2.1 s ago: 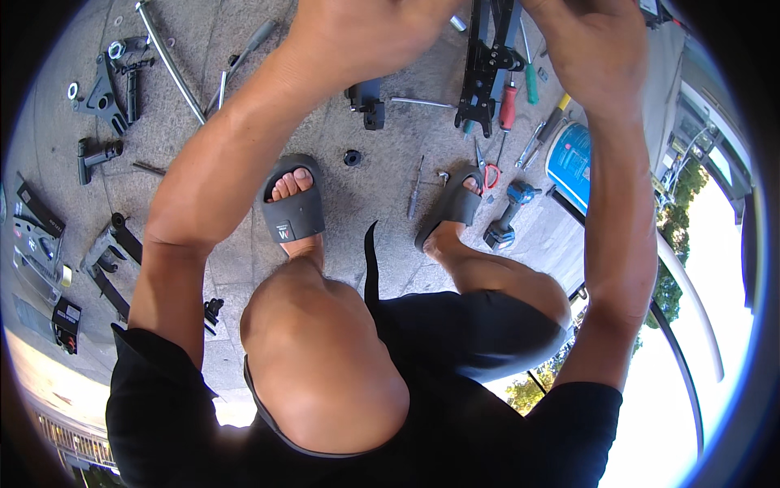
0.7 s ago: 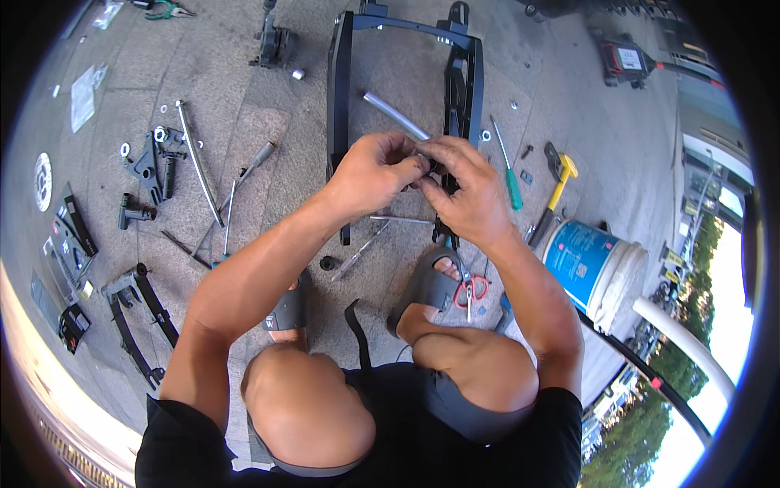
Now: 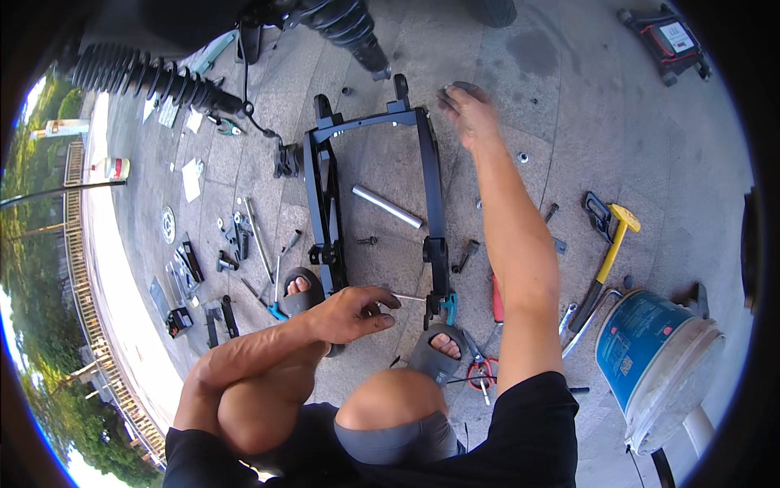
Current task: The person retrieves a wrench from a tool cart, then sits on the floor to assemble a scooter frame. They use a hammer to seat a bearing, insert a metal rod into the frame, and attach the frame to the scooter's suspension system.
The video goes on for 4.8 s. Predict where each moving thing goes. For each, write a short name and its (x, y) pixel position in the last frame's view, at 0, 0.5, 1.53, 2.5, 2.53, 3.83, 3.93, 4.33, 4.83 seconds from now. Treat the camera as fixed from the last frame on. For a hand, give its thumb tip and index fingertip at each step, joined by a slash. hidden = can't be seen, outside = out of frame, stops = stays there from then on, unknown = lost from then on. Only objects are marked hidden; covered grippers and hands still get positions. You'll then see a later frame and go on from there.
black scooter swingarm frame: (366, 122) (366, 122) (366, 122) (366, 122) (366, 122) (366, 122) (366, 122) (366, 122) (352, 133)
small metal bushing: (446, 95) (407, 87) (406, 88) (463, 106) (462, 106) (466, 111) (466, 109) (463, 109) (462, 103)
left hand: (388, 321)/(392, 303) (373, 289)/(379, 278) (365, 275)/(369, 267) (359, 91)/(357, 84) (355, 93)/(353, 85) (376, 195)/(377, 189) (383, 194)/(383, 187) (321, 138)/(316, 130) (307, 111)/(305, 111)
right hand: (448, 89)/(452, 85) (408, 90)/(410, 87) (408, 92)/(410, 82) (460, 113)/(468, 98) (459, 115)/(467, 98) (461, 117)/(471, 99) (463, 116)/(470, 98) (460, 116)/(469, 98) (455, 110)/(463, 94)

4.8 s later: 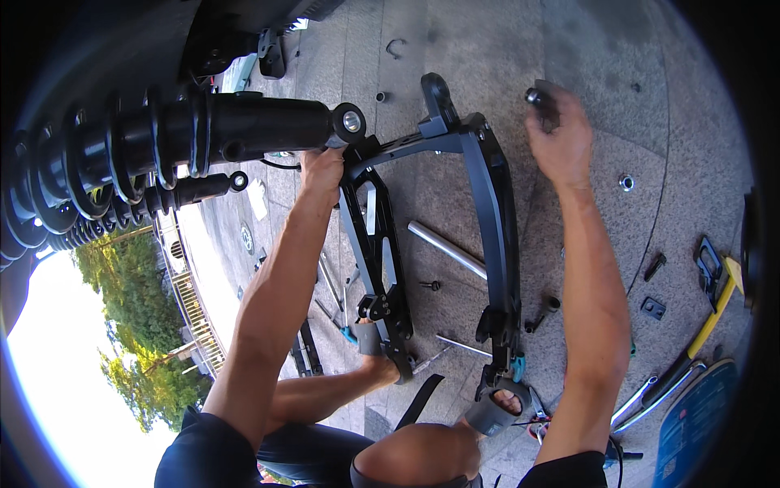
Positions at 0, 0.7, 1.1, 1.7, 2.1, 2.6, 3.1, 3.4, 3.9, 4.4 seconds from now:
black scooter swingarm frame: (402, 148) (403, 147) (404, 147) (406, 146) (408, 144) (430, 135) (436, 130) (431, 126) (423, 111) (442, 123)
small metal bushing: (534, 96) (449, 90) (448, 93) hidden hidden hidden hidden hidden hidden hidden
left hand: (340, 132)/(341, 129) (347, 133)/(343, 131) (352, 136)/(350, 132) (354, 133)/(359, 138) (365, 126)/(359, 133) (372, 116)/(361, 127) (360, 140)/(339, 128) (377, 243)/(380, 225) (397, 244)/(394, 234) (396, 257)/(398, 242)
right hand: (526, 108)/(533, 83) (453, 97)/(454, 87) (447, 97)/(454, 89) (423, 103)/(457, 87) (436, 114)/(456, 77) (438, 93)/(464, 74) (545, 283)/(567, 264) (560, 315)/(566, 304) (488, 458)/(493, 453) (471, 479)/(473, 478)

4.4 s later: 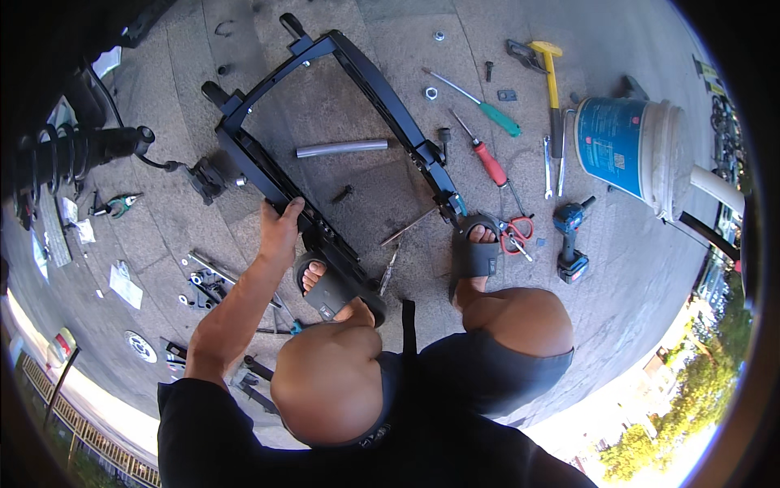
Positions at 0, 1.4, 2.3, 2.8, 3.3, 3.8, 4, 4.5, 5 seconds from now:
black scooter swingarm frame: (275, 76) (281, 73) (288, 73) (274, 76) (271, 60) (259, 66) stops
left hand: (298, 200)/(289, 190) (287, 222)/(290, 218) (257, 188)/(245, 181) (248, 192)/(239, 195) (213, 151)/(201, 149) (203, 99)/(195, 97) (214, 135)/(213, 126) (168, 225)/(171, 216) (222, 269)/(210, 270)
right hand: (515, 323)/(514, 325) (403, 127)/(406, 121) (394, 120)/(404, 105) (386, 121)/(396, 121) (385, 95)/(393, 97) (297, 103)/(283, 72) (151, 18)/(156, 8) outside outside

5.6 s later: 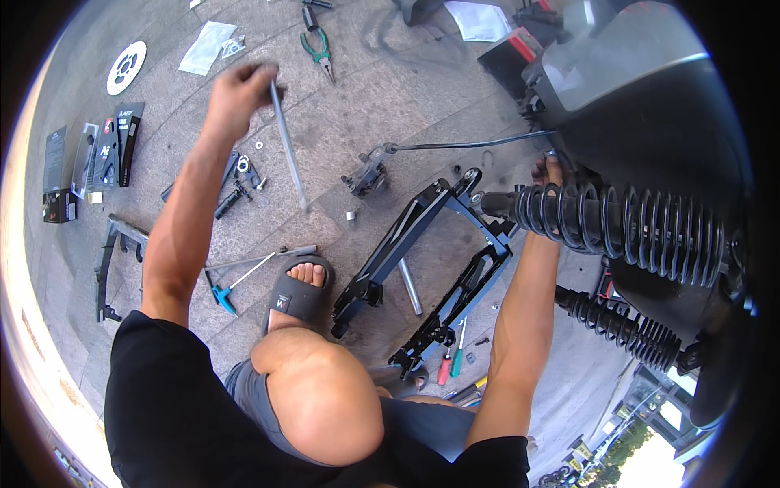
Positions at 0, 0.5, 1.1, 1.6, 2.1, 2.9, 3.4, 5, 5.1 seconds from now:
long steel axle rod: (288, 144) (483, 46) (496, 48) (518, 63) (514, 58) (506, 49) (514, 60) hidden hidden
left hand: (271, 66)/(272, 68) outside outside outside unknown
right hand: (549, 154)/(553, 153) (559, 130)/(558, 122) (567, 130)/(565, 120) (572, 121)/(569, 109) (574, 119)/(568, 108) (575, 125)/(572, 113) (577, 124)/(575, 111) (547, 166)/(551, 157) (537, 171)/(541, 160)

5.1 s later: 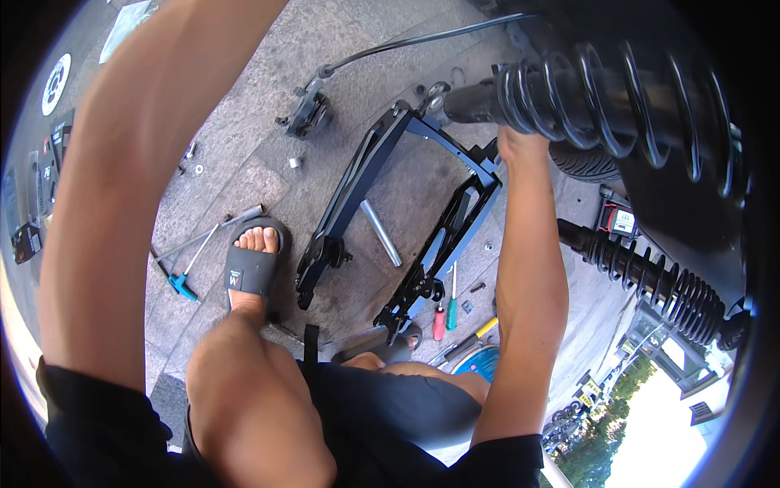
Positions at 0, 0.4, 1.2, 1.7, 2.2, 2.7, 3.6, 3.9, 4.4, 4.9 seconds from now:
black scooter swingarm frame: (453, 148) (447, 141) (440, 136) (438, 133) (438, 132) (443, 138) (452, 144) stops
small silver spacer sleeve: hidden (468, 138) (496, 172) stops
left hand: outside (428, 129)/(422, 103) (427, 96)/(411, 84) (418, 95)/(405, 78) (423, 96)/(407, 76) (440, 109)/(411, 79) (442, 108)/(423, 92) stops
right hand: (521, 76)/(525, 66) (466, 141)/(473, 132) (496, 175)/(494, 176) (496, 172)/(496, 166) (498, 173)/(498, 168) stops

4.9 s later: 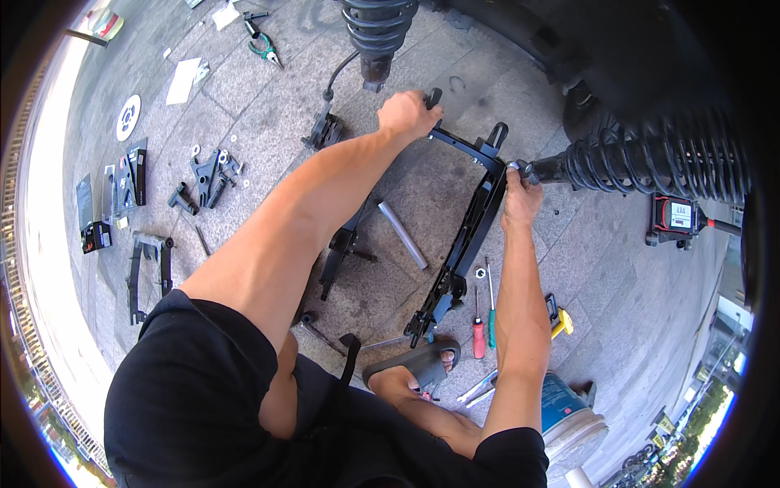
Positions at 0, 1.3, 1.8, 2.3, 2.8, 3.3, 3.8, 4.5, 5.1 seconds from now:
left hand: (438, 110)/(424, 104) (434, 109)/(421, 106) (434, 108)/(420, 102) (435, 107)/(419, 99) (436, 105)/(419, 98) (437, 108)/(417, 102) (436, 108)/(416, 103) (426, 102)/(404, 97) (427, 101)/(409, 90)
right hand: (507, 168)/(512, 166) (504, 171)/(510, 171) (517, 171)/(522, 169) (498, 218)/(507, 208) (505, 155)/(515, 158) (487, 134)/(501, 137) (486, 133)/(503, 133) (494, 136)/(510, 140) (405, 238)/(415, 223)

